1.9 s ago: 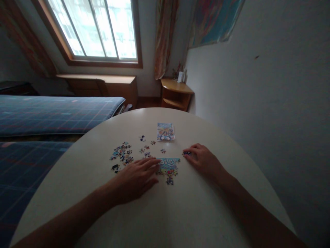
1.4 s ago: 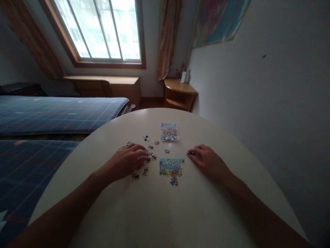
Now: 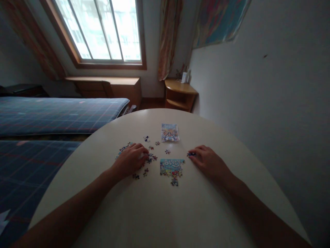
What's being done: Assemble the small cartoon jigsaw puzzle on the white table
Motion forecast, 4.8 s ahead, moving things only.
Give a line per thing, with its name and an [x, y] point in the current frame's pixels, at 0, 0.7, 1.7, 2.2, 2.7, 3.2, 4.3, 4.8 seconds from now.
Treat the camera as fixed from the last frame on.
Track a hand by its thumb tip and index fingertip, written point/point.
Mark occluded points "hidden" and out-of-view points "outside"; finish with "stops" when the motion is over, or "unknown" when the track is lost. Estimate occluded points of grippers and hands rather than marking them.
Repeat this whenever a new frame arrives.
small jigsaw puzzle piece: [146, 151] [146, 151] [146, 151] [148, 151] [150, 151] [153, 152] [167, 166] [169, 166]
left hand: [147, 155]/[147, 155] [147, 154]/[147, 155] [142, 151]/[144, 147] [146, 150]/[149, 146] [144, 153]/[151, 150] [156, 155]/[152, 154] [170, 170]/[165, 168] [169, 171]/[166, 168]
right hand: [191, 156]/[188, 154] [191, 156]/[188, 154] [192, 156]/[189, 154] [191, 156]/[189, 154] [191, 156]/[189, 154] [190, 155]/[187, 151] [170, 171]/[165, 163] [169, 172]/[167, 164]

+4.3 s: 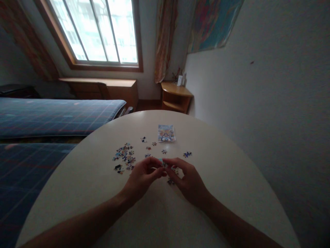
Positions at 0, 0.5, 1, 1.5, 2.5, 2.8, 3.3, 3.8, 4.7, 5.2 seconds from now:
small jigsaw puzzle piece: [164, 165] [165, 165] [174, 157] [184, 164] [181, 167] stops
left hand: [167, 168]/[162, 167] [165, 169]/[163, 167] [163, 178]/[170, 163] [166, 187]/[176, 173] [166, 185]/[176, 173] [166, 185]/[176, 173] [166, 186]/[176, 173] [166, 185]/[176, 173] [166, 185]/[176, 173] [171, 193]/[179, 171]
right hand: [166, 169]/[162, 161] [165, 171]/[164, 162] [175, 159]/[172, 153] [185, 169]/[183, 162] [181, 171]/[178, 164] [180, 172]/[178, 165] [182, 170]/[178, 166] [185, 172]/[180, 171] [182, 171]/[179, 165] [181, 170]/[179, 166]

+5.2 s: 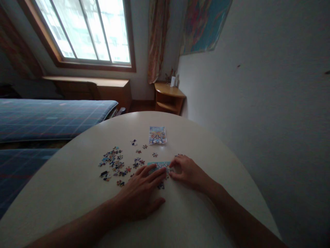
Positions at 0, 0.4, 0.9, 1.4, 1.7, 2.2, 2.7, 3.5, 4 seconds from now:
right hand: [172, 173]/[170, 169] [173, 171]/[171, 171] [172, 172]/[170, 172] [171, 173]/[169, 173] [174, 168]/[171, 167] [172, 166]/[170, 165] [172, 170]/[168, 165] [172, 169]/[171, 165] [175, 167]/[169, 163]

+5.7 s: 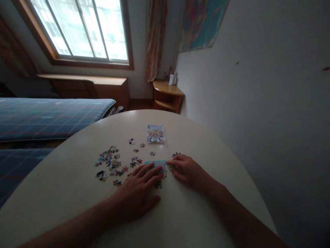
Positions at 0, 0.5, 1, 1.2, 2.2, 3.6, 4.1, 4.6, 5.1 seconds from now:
left hand: [156, 196]/[165, 177] [156, 196]/[165, 177] [156, 196]/[165, 177] [156, 196]/[165, 177] [157, 196]/[165, 177] [154, 199]/[164, 185] stops
right hand: [173, 170]/[165, 164] [173, 170]/[164, 163] [172, 171]/[165, 165] [172, 170]/[164, 165] [174, 168]/[168, 167] [173, 174]/[169, 175] stops

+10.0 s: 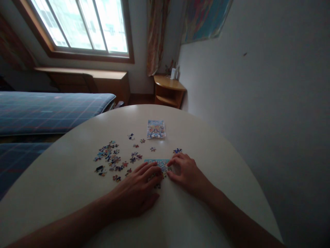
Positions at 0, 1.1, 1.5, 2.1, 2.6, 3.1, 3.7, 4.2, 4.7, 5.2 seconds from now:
small jigsaw puzzle piece: [169, 168] [169, 169] [169, 169] [168, 169] [169, 168] [169, 168] [169, 165] [170, 163] stops
right hand: [169, 172]/[167, 167] [170, 172]/[169, 168] [170, 173]/[168, 167] [169, 174]/[167, 167] [168, 173]/[167, 167] [169, 173]/[168, 167] [173, 169]/[168, 167] [172, 165]/[168, 161] stops

